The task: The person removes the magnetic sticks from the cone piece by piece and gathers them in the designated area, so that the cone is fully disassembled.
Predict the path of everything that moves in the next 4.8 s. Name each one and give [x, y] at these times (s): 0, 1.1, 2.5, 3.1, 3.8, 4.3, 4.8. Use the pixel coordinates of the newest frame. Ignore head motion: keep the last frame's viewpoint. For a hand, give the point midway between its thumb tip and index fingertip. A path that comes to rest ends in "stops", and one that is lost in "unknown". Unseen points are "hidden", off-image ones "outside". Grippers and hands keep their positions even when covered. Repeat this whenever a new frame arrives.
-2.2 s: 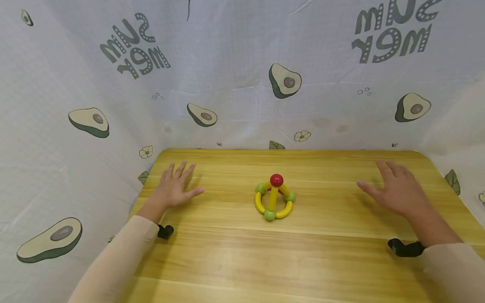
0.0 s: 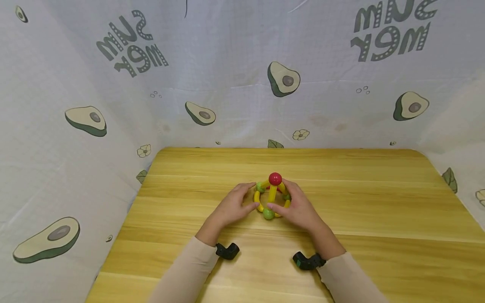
red magnetic ball: [275, 178] [275, 178] [273, 179] [272, 179] [268, 176] [259, 173] [245, 173]
straight yellow magnetic stick: [265, 184] [265, 184] hidden hidden [267, 198] stops
left hand: [266, 194] [269, 187] [284, 180] [284, 180] [280, 177] [270, 173] [255, 173]

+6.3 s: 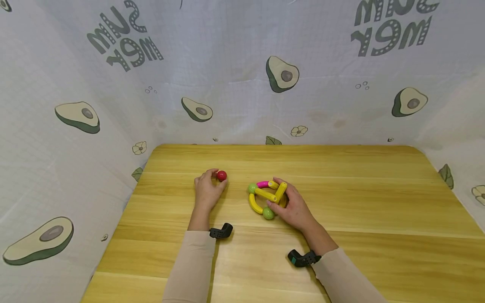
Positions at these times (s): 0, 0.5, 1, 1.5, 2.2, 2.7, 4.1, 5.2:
straight yellow magnetic stick: [265, 194] [265, 194] [265, 194] [265, 194] [250, 187] [238, 193] [247, 197] [246, 198]
straight yellow magnetic stick: [280, 193] [280, 193] [280, 193] [280, 193] [282, 192] [284, 188] [287, 205] [282, 240]
green magnetic ball: [268, 214] [268, 214] [268, 214] [268, 214] [272, 213] [278, 212] [278, 212] [273, 217]
left hand: [231, 176] [231, 173] [249, 176] [272, 193] [262, 191] [248, 195] [268, 195] [266, 196]

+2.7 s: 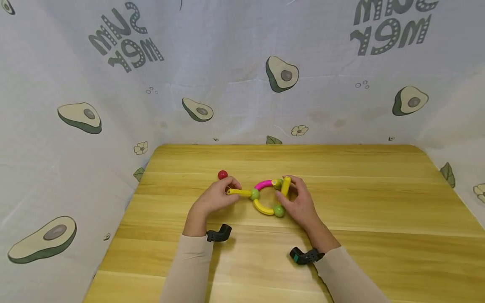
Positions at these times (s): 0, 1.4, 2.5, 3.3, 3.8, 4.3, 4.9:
straight yellow magnetic stick: [276, 183] [276, 183] [275, 189] [282, 198] [275, 195] [272, 196] [260, 188]
straight yellow magnetic stick: [239, 193] [248, 196] [246, 197] hidden hidden hidden [246, 210]
straight yellow magnetic stick: [285, 188] [288, 204] [283, 239] [287, 253] [287, 253] [293, 253] [300, 250]
ring of curved magnetic sticks and balls: [271, 198] [270, 198] [269, 202] [276, 212] [275, 212] [277, 213] [282, 209]
green magnetic ball: [255, 194] [254, 193] [253, 194] [261, 201] [261, 204] [261, 206] [265, 203]
green magnetic ball: [279, 211] [279, 211] [274, 217] [278, 227] [279, 227] [282, 228] [288, 225]
left hand: [249, 194] [268, 194] [267, 195] [290, 201] [278, 195] [276, 198] [262, 189]
right hand: [289, 186] [295, 195] [296, 198] [292, 201] [291, 201] [291, 201] [297, 198]

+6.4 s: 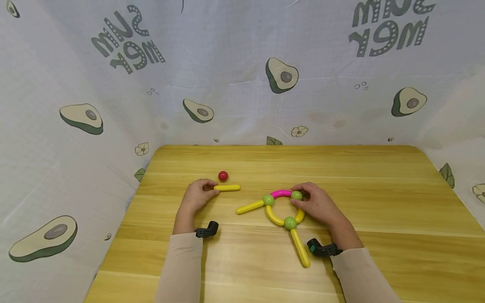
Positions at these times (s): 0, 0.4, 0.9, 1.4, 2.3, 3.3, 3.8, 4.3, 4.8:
straight yellow magnetic stick: [251, 207] [255, 205] [253, 205] [252, 206] [268, 199] [261, 200] [232, 196] [227, 194] [227, 194]
straight yellow magnetic stick: [300, 247] [304, 247] [300, 249] [294, 245] [312, 239] stops
ring of curved magnetic sticks and balls: [285, 208] [289, 207] [287, 209] [283, 209] [301, 206] stops
green magnetic ball: [268, 200] [273, 198] [271, 200] [270, 201] [286, 194] stops
green magnetic ball: [290, 223] [294, 221] [292, 225] [288, 228] [303, 222] stops
left hand: [227, 189] [227, 188] [224, 187] [237, 184] [269, 204] [261, 202] [232, 198] [225, 197] [225, 197]
right hand: [301, 197] [306, 195] [293, 197] [278, 203] [294, 195] [299, 193] stops

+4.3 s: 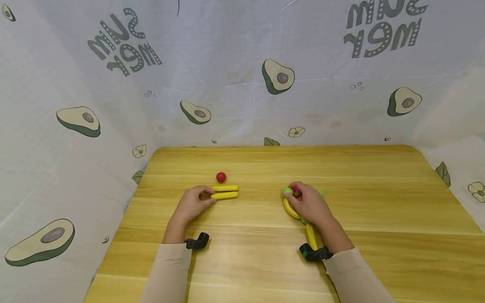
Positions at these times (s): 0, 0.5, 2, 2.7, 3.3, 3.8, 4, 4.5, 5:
straight yellow magnetic stick: [311, 238] [311, 238] [308, 240] [271, 224] [264, 215] [264, 211] [263, 211] [263, 211] [254, 213]
green magnetic ball: [288, 193] [286, 193] [283, 192] [296, 187] [303, 190] [306, 191] [306, 191] [304, 190] [309, 191]
green magnetic ball: [304, 221] [304, 221] [300, 215] [285, 210] [283, 210] [283, 208] [283, 208] [282, 208] [286, 205]
left hand: [223, 198] [223, 198] [221, 196] [234, 198] [265, 219] [262, 215] [265, 216] [264, 216] [254, 213]
right hand: [297, 193] [296, 193] [307, 216] [295, 213] [294, 210] [290, 209] [289, 209] [288, 209] [292, 206]

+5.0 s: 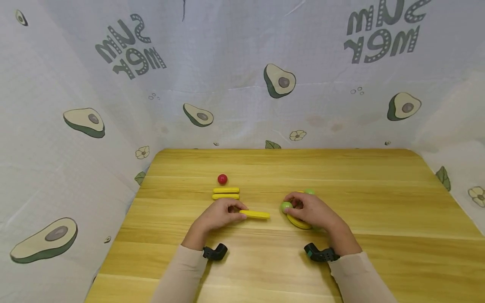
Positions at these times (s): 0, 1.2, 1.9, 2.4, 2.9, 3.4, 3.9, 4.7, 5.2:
straight yellow magnetic stick: [255, 215] [224, 203] stops
ring of curved magnetic sticks and balls: [304, 210] [302, 212] [304, 212] [291, 222] [280, 226] stops
green magnetic ball: [309, 194] hidden [309, 195] [300, 205] hidden hidden hidden hidden hidden
green magnetic ball: [286, 207] [284, 206] [286, 207] [273, 212] [262, 217] [261, 219] [260, 218] [258, 210] [214, 181]
left hand: [255, 215] [221, 205] [222, 201] [255, 209] [273, 218] [274, 220] [274, 220] [269, 212] [224, 179]
right hand: [293, 208] [296, 203] [310, 195] [298, 207] [288, 214] [287, 215] [288, 215] [290, 210] [290, 210]

